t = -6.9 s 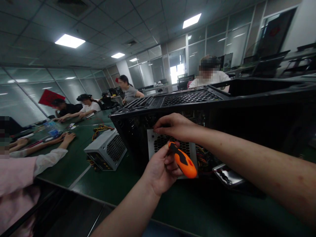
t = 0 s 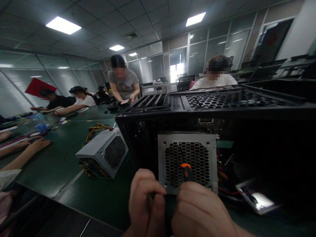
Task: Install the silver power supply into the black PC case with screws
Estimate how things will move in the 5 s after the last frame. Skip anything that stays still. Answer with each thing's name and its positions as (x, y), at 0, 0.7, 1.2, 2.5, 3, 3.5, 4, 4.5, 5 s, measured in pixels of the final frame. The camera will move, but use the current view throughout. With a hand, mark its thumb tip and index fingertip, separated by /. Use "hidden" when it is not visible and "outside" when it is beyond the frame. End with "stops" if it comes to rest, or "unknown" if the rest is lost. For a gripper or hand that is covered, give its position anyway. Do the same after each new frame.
small screw: hidden hidden (157, 152) hidden hidden (163, 146) (165, 145) (165, 144) (163, 142)
left hand: (160, 188)/(165, 192) (166, 220)/(167, 221) (153, 150)/(157, 156) (164, 129)/(158, 124) (161, 132)/(158, 128) (159, 152)/(162, 146) (164, 148)/(162, 144) (164, 146)/(162, 143) (159, 145)/(163, 143)
right hand: (186, 210)/(179, 225) (169, 224)/(171, 218) (149, 226)/(153, 214) (158, 217)/(146, 208) (145, 217)/(146, 206) (159, 218)/(150, 214) (158, 217)/(153, 221) (159, 217)/(153, 219) (159, 216)/(153, 222)

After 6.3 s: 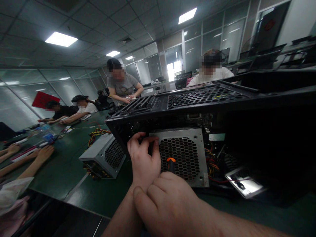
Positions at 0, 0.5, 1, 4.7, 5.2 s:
left hand: (154, 141)/(156, 140) (154, 140)/(149, 135) (154, 139)/(149, 127) (153, 141)/(151, 141) (152, 140)/(151, 140)

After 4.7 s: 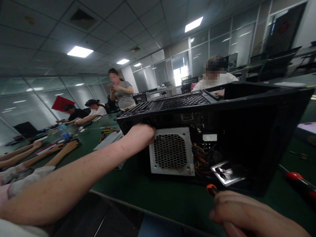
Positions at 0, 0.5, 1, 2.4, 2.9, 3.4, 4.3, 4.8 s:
orange and black screwdriver: hidden hidden (221, 203) hidden (167, 218) (218, 186) (222, 158) (215, 164)
silver power supply: (170, 151) (170, 151) (170, 151) (170, 151) (170, 151) (170, 151) (180, 161) (181, 161)
left hand: (151, 136)/(150, 136) (151, 135)/(150, 136) (150, 138)/(149, 138) (155, 170)/(177, 186) (145, 174)/(163, 192) (147, 154)/(149, 154) (155, 170)/(152, 148) (169, 172)/(158, 148)

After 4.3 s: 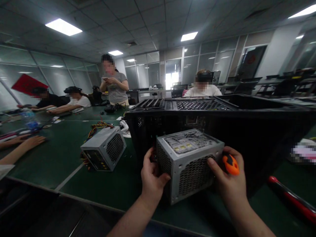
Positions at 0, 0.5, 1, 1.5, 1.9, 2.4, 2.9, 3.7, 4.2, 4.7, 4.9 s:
orange and black screwdriver: (230, 164) (227, 170) (229, 167) (231, 163) (214, 191) (193, 187) (190, 184) (190, 181) (198, 180) (204, 177) (203, 179)
silver power supply: (190, 165) (191, 165) (186, 159) stops
left hand: (168, 174)/(156, 149) (180, 177)/(163, 149) (172, 154)/(164, 143) stops
right hand: (207, 155)/(219, 149) (207, 161)/(222, 152) unknown

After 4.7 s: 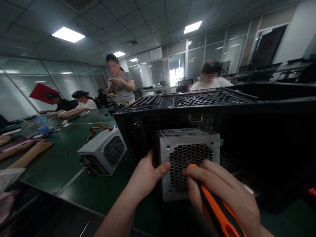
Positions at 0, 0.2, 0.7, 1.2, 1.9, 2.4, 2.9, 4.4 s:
orange and black screwdriver: (210, 197) (209, 198) (197, 190) (189, 190) (176, 196) (169, 199) hidden (174, 213)
right hand: (190, 174)/(183, 174) (193, 179)/(186, 176) (191, 181)/(183, 176) (185, 183)/(177, 180) (180, 181)/(176, 184) (179, 180)/(172, 181) unknown

